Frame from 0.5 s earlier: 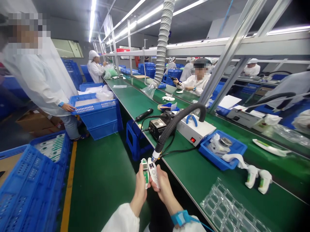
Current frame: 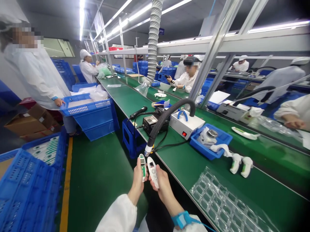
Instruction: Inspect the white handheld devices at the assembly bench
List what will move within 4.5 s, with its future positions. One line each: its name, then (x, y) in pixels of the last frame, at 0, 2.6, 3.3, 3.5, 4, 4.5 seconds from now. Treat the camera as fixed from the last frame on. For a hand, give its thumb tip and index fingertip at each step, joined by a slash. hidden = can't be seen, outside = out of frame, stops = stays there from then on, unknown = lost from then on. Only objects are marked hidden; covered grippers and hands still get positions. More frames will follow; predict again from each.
white thermometer body with green circuit board: (142, 168) outside outside outside outside outside
white thermometer front cover with buttons: (153, 173) hidden hidden outside outside outside
left hand: (141, 158)/(147, 166) outside outside outside outside outside
right hand: (155, 163)/(150, 170) outside outside outside outside outside

